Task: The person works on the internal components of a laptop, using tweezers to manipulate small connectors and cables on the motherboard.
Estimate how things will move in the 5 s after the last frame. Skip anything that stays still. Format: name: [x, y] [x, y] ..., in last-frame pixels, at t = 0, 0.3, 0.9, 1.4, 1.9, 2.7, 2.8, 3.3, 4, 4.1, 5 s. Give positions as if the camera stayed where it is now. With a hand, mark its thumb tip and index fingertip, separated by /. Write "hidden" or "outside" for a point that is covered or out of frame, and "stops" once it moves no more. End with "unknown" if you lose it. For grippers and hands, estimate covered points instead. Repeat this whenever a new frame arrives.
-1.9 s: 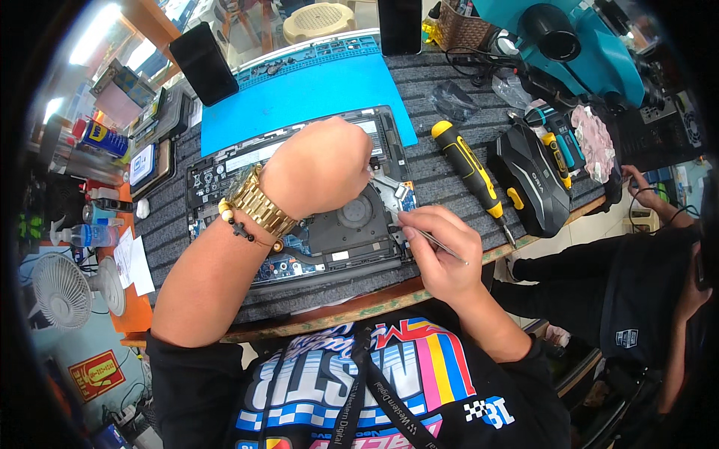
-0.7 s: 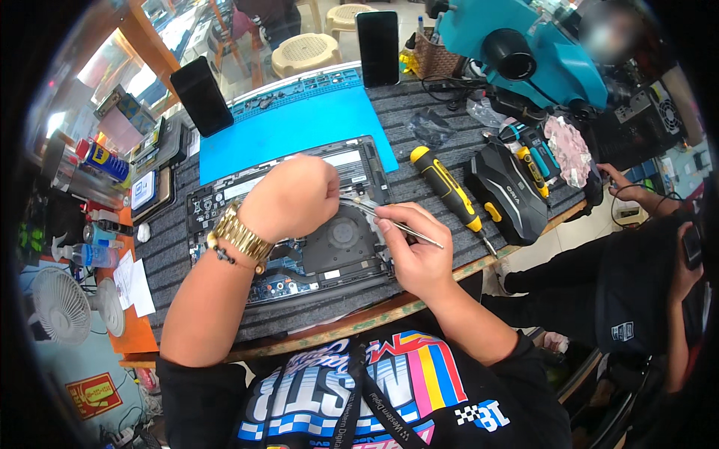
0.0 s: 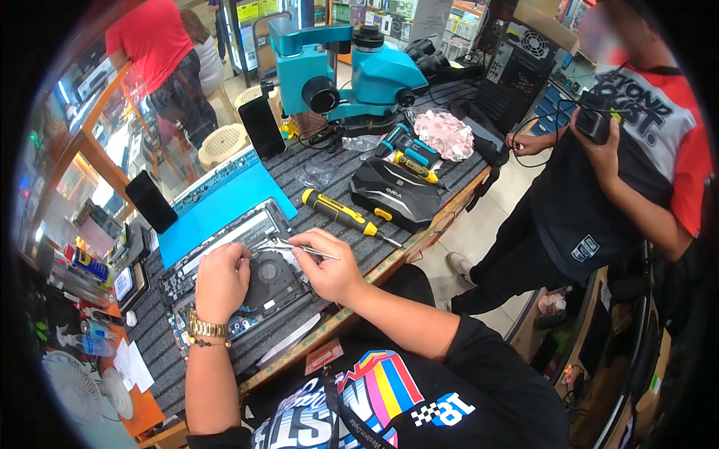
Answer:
metal tweezers: [310, 250] [322, 238] [617, 159] [325, 248] [319, 256] [528, 4] outside [463, 188] [335, 245] [322, 238] [291, 247]
right hand: [296, 250]/[291, 241] [295, 234]/[288, 225] [605, 138]/[595, 78] [310, 249]/[302, 239] [304, 255]/[297, 244] outside/[566, 1] outside [427, 177]/[408, 154] [315, 249]/[310, 237] [305, 246]/[300, 235] [280, 254]/[272, 247]

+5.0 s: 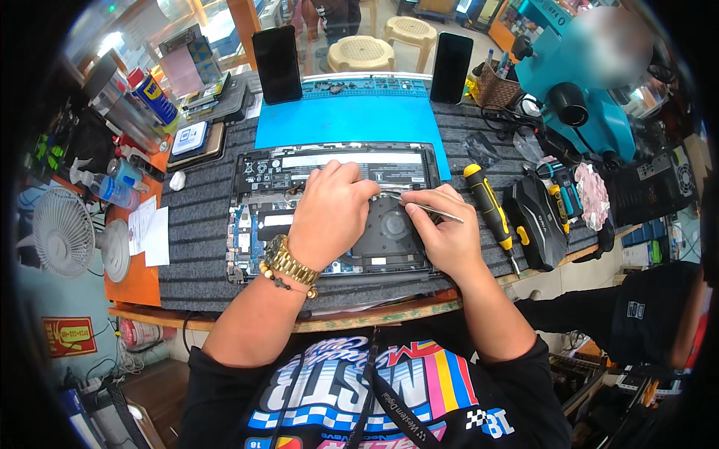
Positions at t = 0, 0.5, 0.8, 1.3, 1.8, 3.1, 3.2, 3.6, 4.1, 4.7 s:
metal tweezers: [427, 209] [425, 205] [425, 205] [423, 204] [418, 207] [419, 207] [419, 206] [414, 214] stops
left hand: [362, 196]/[372, 192] [368, 192]/[371, 190] [369, 193]/[372, 193] [352, 193]/[358, 194] [352, 194]/[357, 194] [357, 208]/[359, 204] [355, 209]/[359, 203] [352, 208]/[358, 203] [352, 210]/[351, 209] [349, 222]/[353, 215]
right hand: [410, 208]/[405, 196] [406, 209]/[401, 198] [406, 209]/[400, 199] [402, 208]/[397, 196] [398, 210]/[391, 199] [398, 211]/[392, 200] [398, 212]/[392, 201] [393, 218]/[386, 206] stops

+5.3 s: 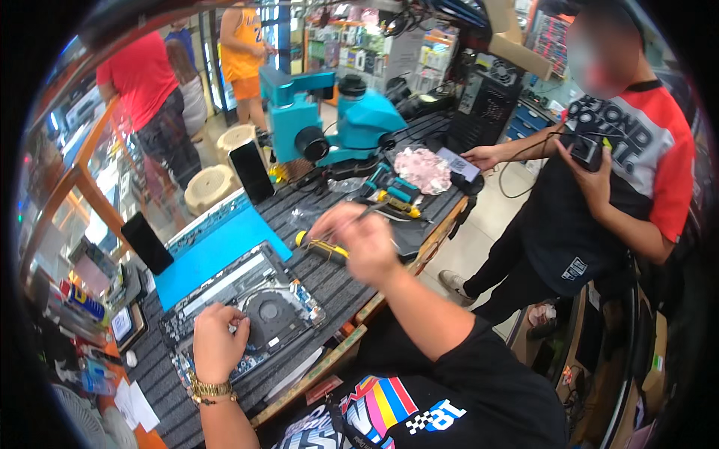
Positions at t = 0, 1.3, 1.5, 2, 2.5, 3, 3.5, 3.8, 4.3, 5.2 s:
metal tweezers: [354, 220] [313, 294] [313, 290] [326, 285] [339, 279] [350, 256] [271, 284] [271, 295] [270, 305] [269, 299]
thin black and white laptop cable: [256, 293] [253, 293] [252, 293] [248, 296] [247, 300] stops
left hand: [243, 323]/[238, 322] [228, 310]/[224, 311] [226, 317]/[223, 317] [223, 324]/[219, 320] [215, 326]/[215, 321] [236, 329]/[231, 325] [234, 330]/[230, 328] [232, 328]/[228, 327] [231, 326]/[227, 327] [236, 324]/[232, 324]
right hand: [335, 219]/[319, 231] [308, 299]/[301, 285] [308, 297]/[305, 283] [319, 291]/[313, 277] [330, 280]/[322, 272] [351, 239]/[334, 244] [261, 297]/[255, 289] [262, 309]/[255, 303] [265, 317]/[257, 312] [257, 312]/[254, 308]

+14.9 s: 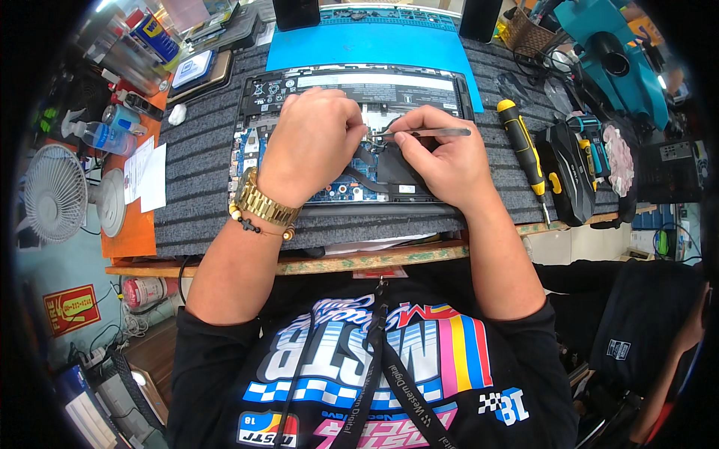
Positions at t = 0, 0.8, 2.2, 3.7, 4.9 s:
metal tweezers: [422, 132] [422, 137] [420, 137] [507, 175] [505, 174]
thin black and white laptop cable: [386, 125] [387, 124] [382, 127] [411, 115] [411, 115]
left hand: [361, 128]/[350, 126] [359, 131]/[350, 132] [355, 135]/[343, 134] [348, 149]/[350, 141] [348, 149]/[349, 141]
right hand: [397, 137]/[393, 132] [397, 139]/[392, 134] [393, 142]/[387, 135] [494, 170]/[502, 156] [489, 170]/[498, 154]

